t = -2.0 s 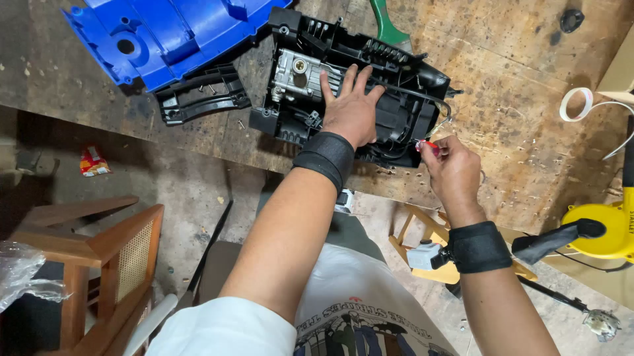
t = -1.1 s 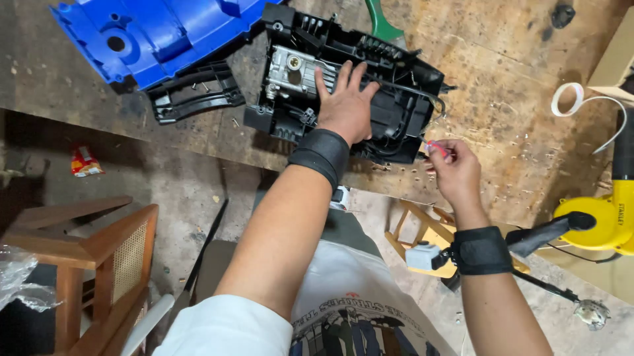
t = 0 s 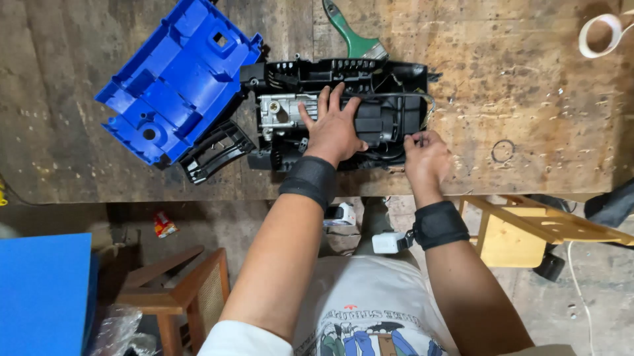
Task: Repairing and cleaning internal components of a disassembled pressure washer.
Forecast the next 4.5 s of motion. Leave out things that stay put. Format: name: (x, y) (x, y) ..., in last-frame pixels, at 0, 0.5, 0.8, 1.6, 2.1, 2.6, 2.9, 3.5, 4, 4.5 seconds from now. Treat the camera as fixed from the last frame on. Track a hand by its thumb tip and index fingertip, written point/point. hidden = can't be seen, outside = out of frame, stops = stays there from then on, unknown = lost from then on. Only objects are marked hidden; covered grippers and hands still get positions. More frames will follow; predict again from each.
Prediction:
stubby red and purple screwdriver: (420, 142) (419, 143) (421, 143) (430, 139) (434, 160) (437, 145) (432, 144) (426, 139) (435, 141) (428, 142)
right hand: (407, 139)/(415, 140) (410, 138)/(413, 140) (412, 138)/(415, 139) (419, 135)/(424, 137) (424, 162)/(432, 144) (427, 148)/(438, 137) (418, 146)/(430, 140) (412, 138)/(431, 142) (422, 142)/(437, 140) (418, 139)/(434, 144)

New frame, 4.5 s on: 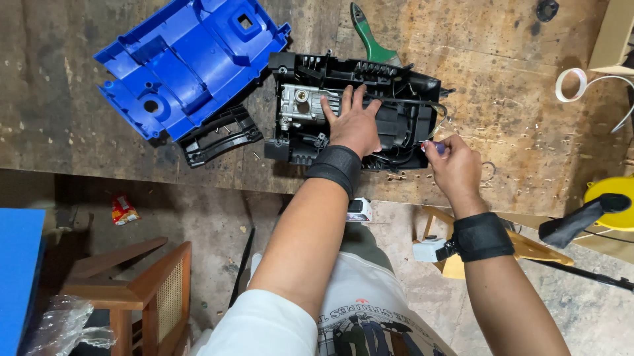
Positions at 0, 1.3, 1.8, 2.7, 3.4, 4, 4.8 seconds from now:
right hand: (426, 143)/(439, 150) (427, 145)/(440, 144) (425, 141)/(442, 153) (423, 145)/(438, 146) (433, 146)/(449, 139) (415, 147)/(424, 144) (419, 143)/(422, 144)

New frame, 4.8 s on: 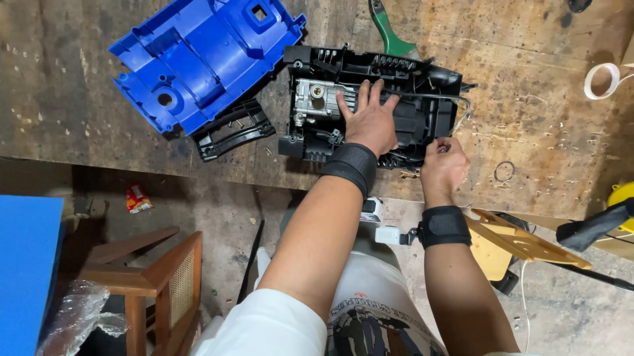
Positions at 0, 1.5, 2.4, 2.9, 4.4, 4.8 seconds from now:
stubby red and purple screwdriver: (443, 149) (443, 150) (497, 152) (479, 87) (461, 68) (459, 81)
left hand: (392, 148)/(396, 98) (391, 150)/(395, 99) (394, 149)/(397, 99) (408, 144)/(401, 93) (407, 138)/(400, 88) (408, 138)/(401, 90)
right hand: (434, 142)/(437, 143) (432, 143)/(436, 146) (490, 153)/(506, 147) (477, 94)/(483, 76) (449, 82)/(468, 77) (465, 87)/(456, 72)

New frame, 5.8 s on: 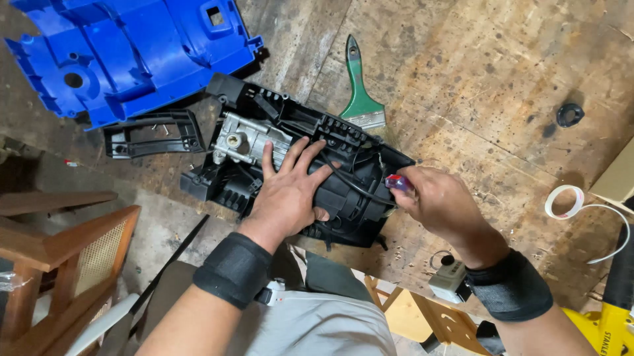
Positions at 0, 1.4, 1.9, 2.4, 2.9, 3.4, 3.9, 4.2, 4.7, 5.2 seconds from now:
stubby red and purple screwdriver: (398, 183) (400, 179) (414, 174) (409, 176) (400, 183) (411, 173) (410, 174) (398, 185) (409, 177) (410, 172)
right hand: (393, 193)/(402, 179) (398, 186)/(404, 170) (412, 184)/(420, 167) (403, 186)/(420, 176) (398, 191)/(396, 177) (405, 185)/(419, 169) (393, 179)/(431, 185) (408, 187)/(391, 173) (409, 191)/(410, 167) (394, 175)/(422, 179)

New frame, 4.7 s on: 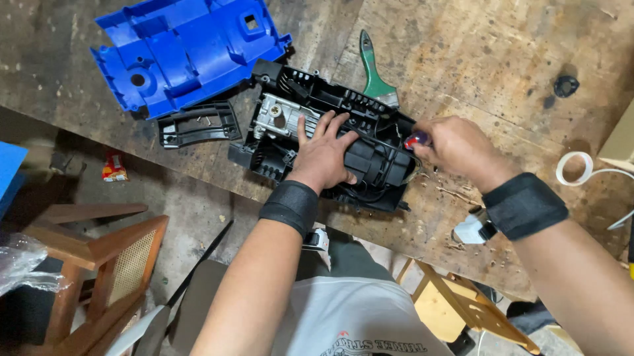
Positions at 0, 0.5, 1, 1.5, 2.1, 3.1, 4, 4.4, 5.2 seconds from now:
stubby red and purple screwdriver: (416, 140) (417, 137) (408, 147) (416, 143) (406, 149) (417, 140) stops
right hand: (418, 152)/(417, 132) (403, 140)/(428, 143) (415, 152)/(405, 142) (411, 151)/(422, 141) (410, 153)/(397, 145) (403, 146)/(423, 146) (409, 149)/(423, 139) (399, 141)/(433, 147) (409, 149)/(422, 139)

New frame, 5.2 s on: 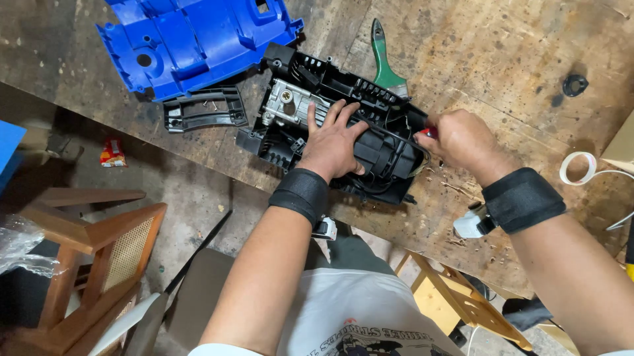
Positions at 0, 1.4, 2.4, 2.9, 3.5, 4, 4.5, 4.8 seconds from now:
stubby red and purple screwdriver: (427, 133) (432, 133) hidden hidden (435, 123) (431, 131) (443, 135) (451, 137)
right hand: (418, 141)/(431, 131) (418, 139)/(433, 131) (413, 123)/(444, 136) (414, 125)/(444, 135) (422, 131)/(436, 119) (412, 138)/(434, 134) (425, 144)/(417, 135) (446, 140)/(456, 130)

